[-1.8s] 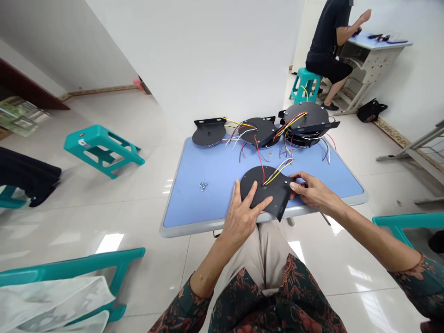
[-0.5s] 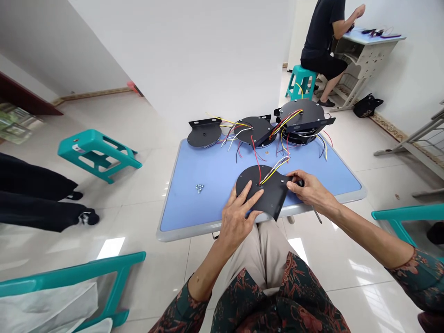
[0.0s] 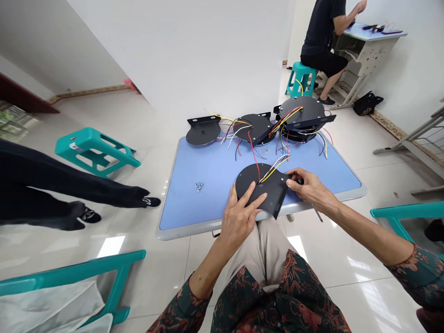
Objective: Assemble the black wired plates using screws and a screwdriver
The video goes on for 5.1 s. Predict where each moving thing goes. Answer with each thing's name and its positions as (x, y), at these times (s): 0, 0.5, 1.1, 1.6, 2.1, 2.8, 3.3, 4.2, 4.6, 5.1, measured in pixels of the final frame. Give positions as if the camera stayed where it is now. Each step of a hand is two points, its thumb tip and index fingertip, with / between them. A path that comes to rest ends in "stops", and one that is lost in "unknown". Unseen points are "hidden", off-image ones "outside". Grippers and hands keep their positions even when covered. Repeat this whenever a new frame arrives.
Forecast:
black-handled screwdriver: (307, 196) (310, 197) hidden hidden hidden hidden hidden hidden (292, 183) (281, 193)
small silver screw: hidden hidden hidden hidden (200, 180) hidden hidden hidden (272, 200) (272, 200)
right hand: (283, 180)/(285, 176) (283, 180)/(285, 177) (270, 184)/(274, 184) (209, 182)/(207, 181) (204, 179)/(203, 181) (279, 200)/(276, 203) (278, 200)/(276, 201) (275, 202)/(267, 200) (261, 172)/(264, 174) (283, 176)/(283, 179)

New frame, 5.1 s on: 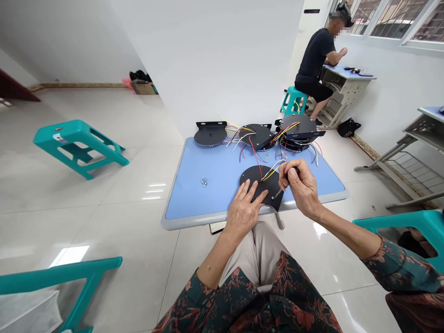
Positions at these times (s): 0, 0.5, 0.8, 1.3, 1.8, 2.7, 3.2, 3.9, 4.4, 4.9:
left hand: (261, 202)/(267, 191) (261, 202)/(267, 191) (261, 202)/(267, 191) (261, 202)/(267, 191) (263, 202)/(266, 190) (275, 196)/(275, 197) stops
right hand: (289, 169)/(287, 174) (286, 173)/(284, 178) (284, 174)/(283, 179) (280, 175)/(270, 178) (272, 178)/(272, 180) (279, 176)/(288, 180) (278, 175)/(284, 179) (281, 177)/(279, 174) (277, 179)/(276, 177) (279, 178)/(275, 176)

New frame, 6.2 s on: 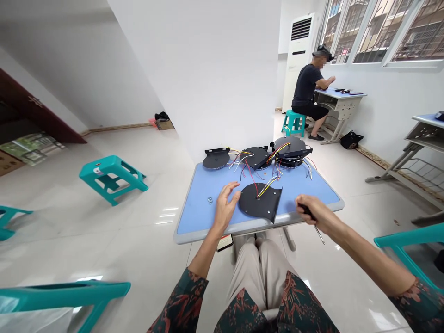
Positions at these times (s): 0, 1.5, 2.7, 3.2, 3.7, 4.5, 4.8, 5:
black-handled screwdriver: (312, 219) (273, 168) stops
left hand: (240, 191)/(241, 186) (256, 176)/(256, 174) (259, 185)/(267, 184) (264, 184)/(269, 185) (269, 184)/(272, 185) stops
right hand: (294, 199)/(298, 203) (271, 153)/(272, 162) (271, 158)/(271, 168) (273, 155)/(272, 165) (275, 154)/(274, 164) (270, 158)/(268, 168) (273, 153)/(273, 164) (271, 154)/(271, 163)

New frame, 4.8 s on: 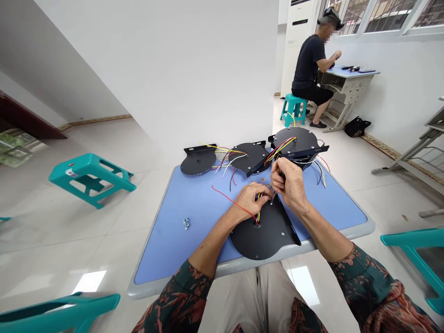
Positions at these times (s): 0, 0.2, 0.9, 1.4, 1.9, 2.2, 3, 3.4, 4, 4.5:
black round wired plate: (262, 229) (263, 229) (263, 229) (263, 229) (262, 228) (263, 225) (262, 227) (261, 225) (260, 223) (254, 206)
black-handled screwdriver: (276, 187) (275, 186) (270, 186) (270, 185) (267, 186) (263, 188) (271, 191) (275, 192) hidden hidden
left hand: (267, 198)/(273, 200) (270, 199)/(273, 200) (275, 199)/(272, 201) (274, 201)/(273, 203) (272, 200)/(272, 202) (274, 200)/(273, 200) (267, 204)/(275, 196) (269, 198)/(272, 196) (242, 217)/(249, 205) (245, 234)/(241, 205)
right hand: (276, 158)/(275, 174) (273, 161)/(272, 173) (263, 171)/(259, 180) (268, 176)/(263, 182) (267, 178)/(262, 185) (257, 178)/(254, 188) (272, 165)/(268, 182) (272, 176)/(270, 183) (289, 230)/(286, 213) (280, 195)/(279, 197)

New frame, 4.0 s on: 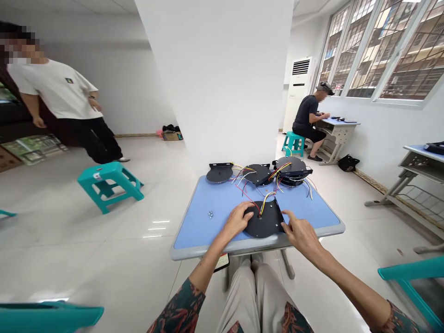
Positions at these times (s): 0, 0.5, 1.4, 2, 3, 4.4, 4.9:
black round wired plate: (263, 219) (259, 208) (261, 205) stops
black-handled screwdriver: hidden hidden (308, 213) (308, 213) (296, 236) (292, 231) (287, 209)
small silver screw: hidden hidden hidden hidden (269, 241) (269, 229) (271, 215)
left hand: (250, 214)/(255, 207) (251, 228)/(249, 207) (201, 215)/(205, 213) (209, 215)/(212, 216) (271, 239)/(266, 241) (269, 228)/(269, 231) (272, 218)/(274, 217)
right hand: (283, 223)/(282, 213) (278, 201)/(277, 204) (281, 202)/(286, 204) (281, 201)/(285, 202) (322, 211)/(313, 224) (296, 230)/(294, 230) (282, 207)/(285, 208)

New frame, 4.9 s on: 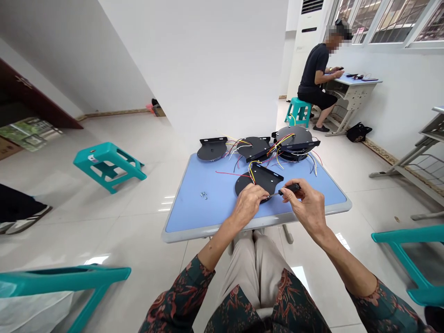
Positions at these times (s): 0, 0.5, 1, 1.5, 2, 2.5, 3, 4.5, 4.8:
black-handled screwdriver: (288, 190) (282, 188) (270, 188) (270, 183) (269, 183) (270, 183) (273, 182) (265, 185) (270, 185)
right hand: (282, 187)/(285, 189) (275, 186)/(278, 187) (264, 184)/(268, 185) (264, 178)/(268, 181) (265, 177)/(265, 179) (270, 177)/(267, 177) (271, 178)/(266, 179) (261, 182)/(258, 181) (262, 178)/(271, 178)

